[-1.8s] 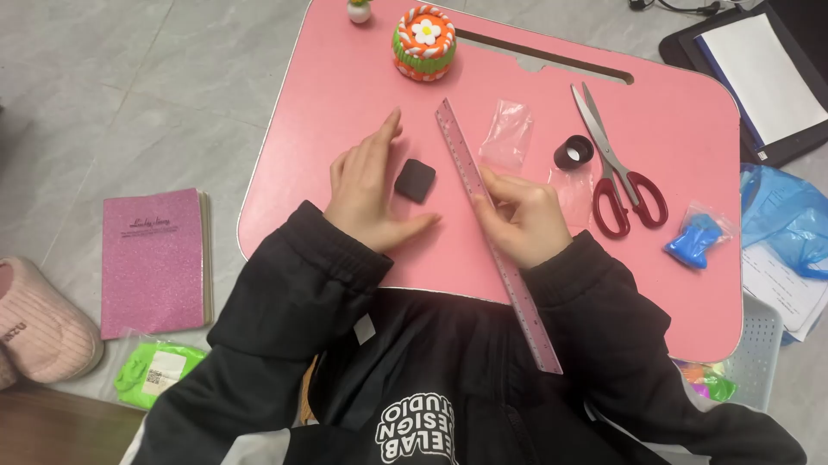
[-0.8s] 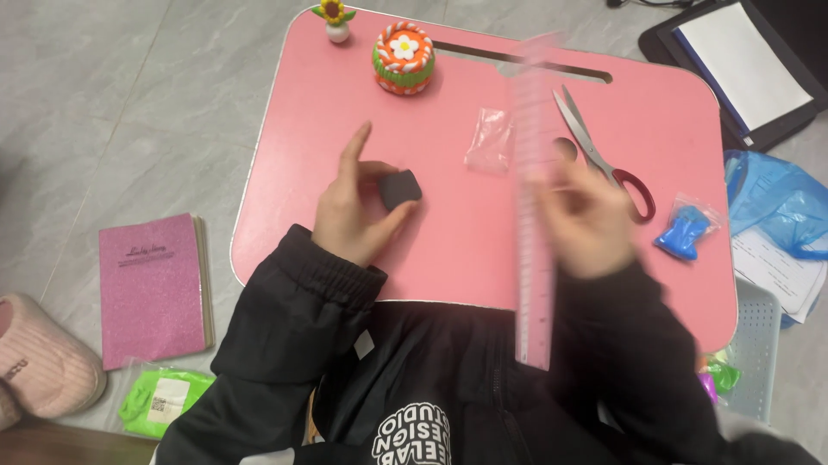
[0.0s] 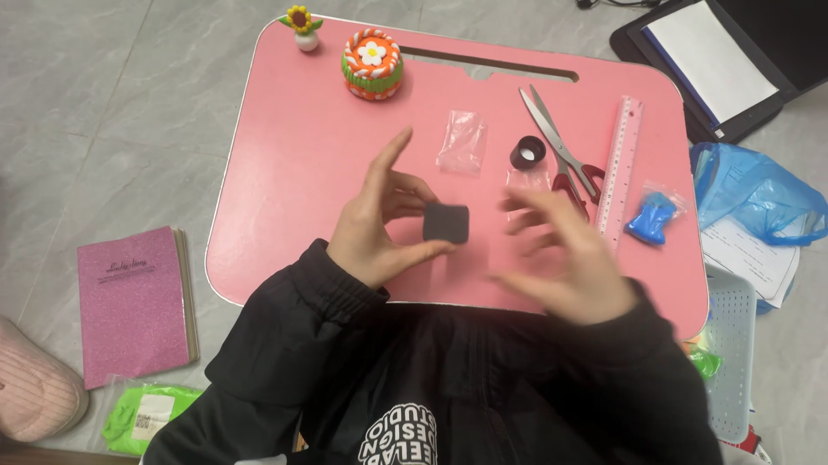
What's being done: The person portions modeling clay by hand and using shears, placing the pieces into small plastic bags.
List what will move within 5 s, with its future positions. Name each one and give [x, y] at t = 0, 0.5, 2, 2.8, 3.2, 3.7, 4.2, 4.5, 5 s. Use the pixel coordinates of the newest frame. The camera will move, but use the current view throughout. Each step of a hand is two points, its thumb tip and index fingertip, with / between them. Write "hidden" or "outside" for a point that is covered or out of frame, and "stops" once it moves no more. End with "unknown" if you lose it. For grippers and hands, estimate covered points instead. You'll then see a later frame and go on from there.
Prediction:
black clay block: [446, 223] [468, 245] [485, 225] [472, 243] [475, 244] [470, 240] [462, 224] [458, 219] [451, 217]
small clear zip bag: [462, 142] [462, 142] [434, 219] [435, 233] [438, 234] [441, 235] [436, 225] stops
left hand: [449, 250]/[407, 132] [449, 272]/[445, 150] [457, 257]/[459, 195] [457, 269]/[460, 205] [460, 270]/[460, 209] [468, 271]/[466, 210] [466, 255]/[457, 194] [466, 250]/[453, 188] [462, 242]/[450, 186]
right hand: [490, 283]/[507, 187] [471, 275]/[475, 230] [475, 241]/[495, 198] [464, 261]/[473, 221] [473, 265]/[478, 225] [467, 262]/[472, 219] [474, 250]/[496, 205] [476, 240]/[484, 214] [471, 238]/[472, 210]

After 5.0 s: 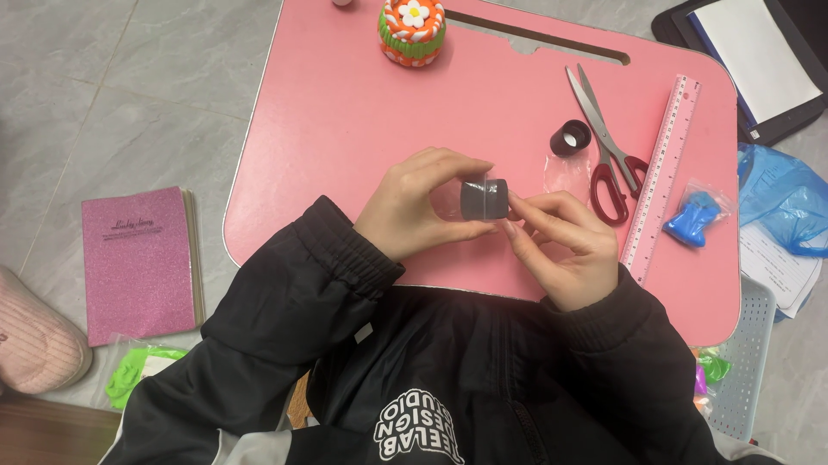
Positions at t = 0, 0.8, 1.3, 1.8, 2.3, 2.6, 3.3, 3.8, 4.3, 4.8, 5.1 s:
black clay block: [484, 199] [492, 220] [494, 223] [483, 218] [474, 218] [479, 212] [474, 211] [479, 202] [481, 198] [503, 210] [498, 206]
small clear zip bag: [467, 200] [477, 219] [477, 221] [476, 218] [471, 218] [470, 209] [472, 211] [474, 200] [480, 198] [507, 213] [504, 207]
left hand: [494, 226]/[488, 166] [486, 247]/[499, 192] [491, 256]/[503, 197] [501, 254]/[507, 194] [500, 253]/[506, 195] [487, 254]/[493, 163] [491, 245]/[497, 186] [499, 232]/[491, 148] [512, 236]/[495, 149] [542, 229]/[522, 143] [531, 225]/[522, 170]
right hand: [503, 222]/[509, 193] [503, 237]/[514, 199] [501, 241]/[516, 202] [495, 236]/[510, 199] [488, 234]/[501, 202] [493, 234]/[509, 196] [490, 230]/[500, 192] [499, 228]/[511, 188] [520, 208]/[519, 188] [545, 231]/[549, 209] [545, 213]/[561, 171]

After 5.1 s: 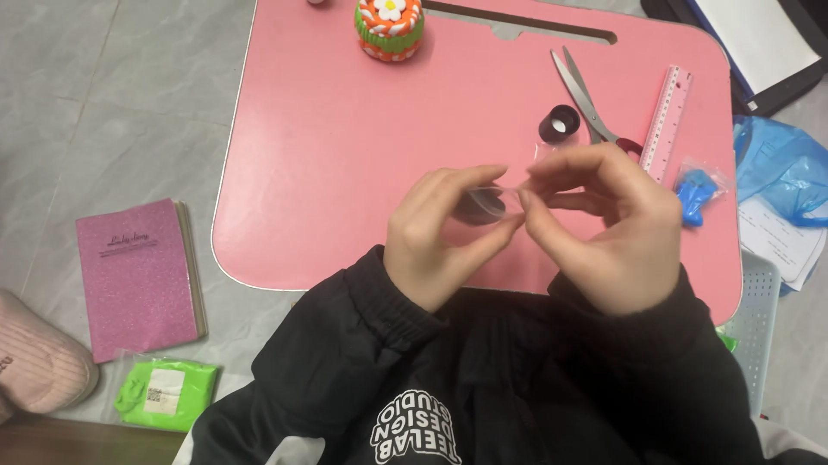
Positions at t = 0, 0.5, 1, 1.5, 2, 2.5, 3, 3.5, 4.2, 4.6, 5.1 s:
black clay block: [480, 205] [482, 225] [465, 232] [462, 243] [472, 257] [459, 252] [469, 245] [508, 226] [521, 230] [707, 248] [587, 273]
small clear zip bag: [486, 205] [481, 221] [464, 230] [461, 243] [469, 264] [457, 260] [469, 246] [510, 229] [525, 232] [717, 254] [597, 275]
left hand: [515, 222]/[501, 168] [484, 209]/[493, 191] [461, 188]/[458, 203] [465, 204]/[460, 209] [471, 213]/[465, 224] [464, 205]/[459, 215] [474, 200]/[467, 220] [482, 235]/[497, 200] [498, 267]/[495, 211] [525, 275]/[523, 213] [583, 297]/[597, 269]
right hand: [529, 209]/[541, 166] [523, 202]/[522, 196] [501, 203]/[504, 207] [480, 210]/[484, 213] [473, 219]/[477, 225] [481, 224]/[484, 226] [476, 226]/[478, 222] [541, 242]/[543, 216] [570, 243]/[572, 224] [785, 270]/[780, 254] [670, 292]/[663, 243]

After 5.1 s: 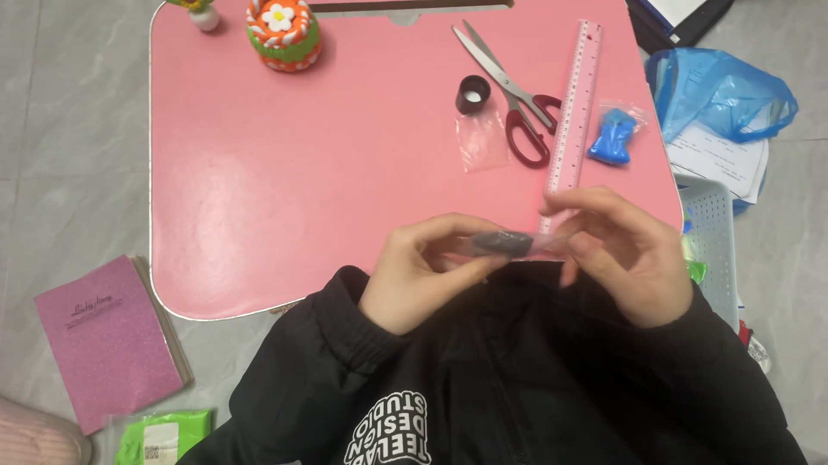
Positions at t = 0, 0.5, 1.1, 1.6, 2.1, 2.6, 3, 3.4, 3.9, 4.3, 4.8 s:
black clay block: [502, 243] [530, 266] [694, 284] [648, 289] hidden hidden hidden hidden hidden hidden hidden
small clear zip bag: [511, 243] [542, 267] [697, 285] [648, 289] hidden hidden hidden hidden hidden hidden hidden
orange clay piece: hidden [661, 282] [661, 282] [661, 282] [659, 271] [757, 210] [580, 359] [442, 334] [398, 295] [433, 284] [456, 302]
small clear zip bag: hidden [661, 282] [661, 282] [661, 282] [659, 271] [761, 209] [597, 352] [460, 320] [415, 285] [454, 281] [472, 298]
left hand: [490, 268]/[498, 239] [515, 316]/[517, 213] [428, 252]/[430, 234] [438, 248]/[445, 238] [444, 246]/[448, 236] [552, 293]/[547, 202] [512, 283]/[504, 233] [460, 268]/[461, 255] [447, 257]/[440, 231] [463, 265]/[433, 195] [464, 268]/[447, 227]
right hand: [572, 244]/[557, 198] [544, 300]/[553, 223] [685, 300]/[694, 277] [694, 274]/[697, 262] [627, 276]/[640, 273] [685, 221]/[697, 207] [524, 248]/[534, 198] [501, 248]/[491, 238] [479, 255]/[478, 245] [481, 233]/[480, 238] [485, 236]/[479, 247]

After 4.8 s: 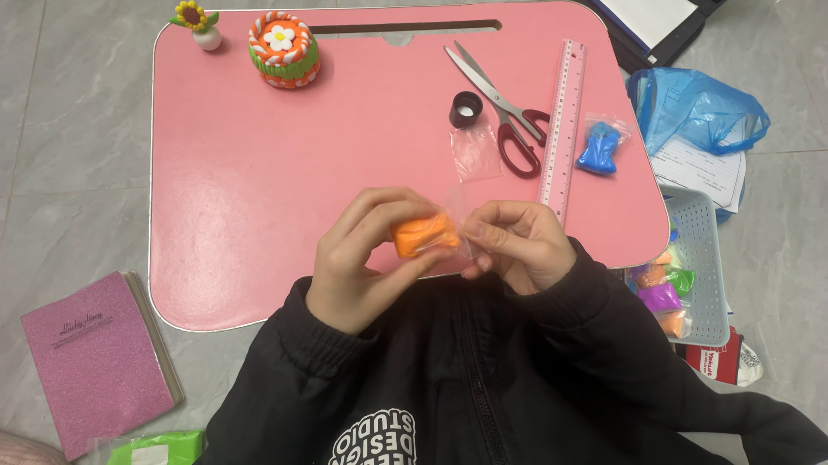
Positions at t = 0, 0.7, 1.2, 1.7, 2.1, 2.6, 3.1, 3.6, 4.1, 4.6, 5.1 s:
orange clay piece: [426, 235] [431, 242] [417, 253] [415, 230] [421, 219] [437, 211] [423, 209] [435, 231] [429, 243] [415, 236] [418, 228]
small clear zip bag: [440, 231] [446, 238] [423, 253] [428, 224] [434, 215] [437, 217] [425, 221] [424, 237] [418, 252] [406, 244] [415, 233]
left hand: [449, 248]/[432, 208] [443, 255]/[424, 211] [411, 260]/[413, 232] [432, 248]/[407, 212] [436, 233]/[422, 202] [440, 231]/[427, 224] [404, 241]/[394, 248] [392, 245]/[386, 232] [409, 276]/[404, 232] [392, 269]/[391, 237] [415, 244]/[408, 229]
right hand: [470, 222]/[464, 234] [473, 234]/[475, 238] [423, 260]/[418, 230] [459, 222]/[455, 218] [462, 218]/[462, 221] [430, 249]/[446, 244] [440, 225]/[454, 232] [434, 249]/[437, 211] [439, 263]/[439, 232] [446, 253]/[449, 239] [432, 244]/[434, 234]

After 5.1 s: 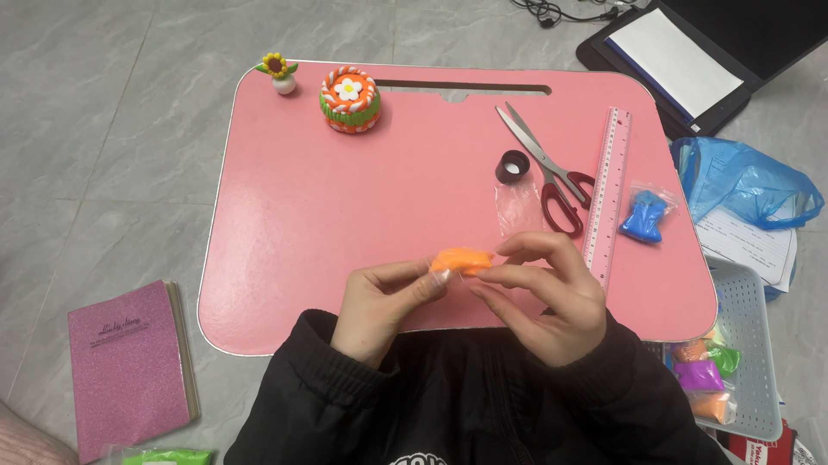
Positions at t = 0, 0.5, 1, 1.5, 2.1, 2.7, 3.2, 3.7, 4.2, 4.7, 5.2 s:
orange clay piece: [462, 261] [454, 271] [453, 271] [444, 259] [443, 257] [445, 258] [434, 264] [452, 267] [452, 277] [376, 234] [343, 249]
small clear zip bag: [458, 266] [452, 275] [449, 275] [438, 266] [437, 263] [443, 263] [431, 270] [447, 275] [460, 286] [515, 221] [538, 227]
left hand: [456, 275]/[447, 261] [449, 286]/[441, 268] [429, 283]/[430, 267] [429, 277]/[427, 258] [437, 285]/[427, 255] [426, 281]/[422, 257] [421, 285]/[419, 252] [432, 290]/[426, 263] [449, 297]/[443, 262] [370, 251]/[368, 240] [334, 235]/[335, 228]
right hand: [475, 278]/[478, 269] [474, 274]/[476, 274] [490, 267]/[488, 280] [467, 273]/[473, 275] [459, 276]/[465, 276] [491, 248]/[492, 257] [477, 252]/[472, 244] [487, 256]/[489, 250] [486, 263]/[488, 257] [560, 222]/[570, 206] [591, 245]/[598, 235]

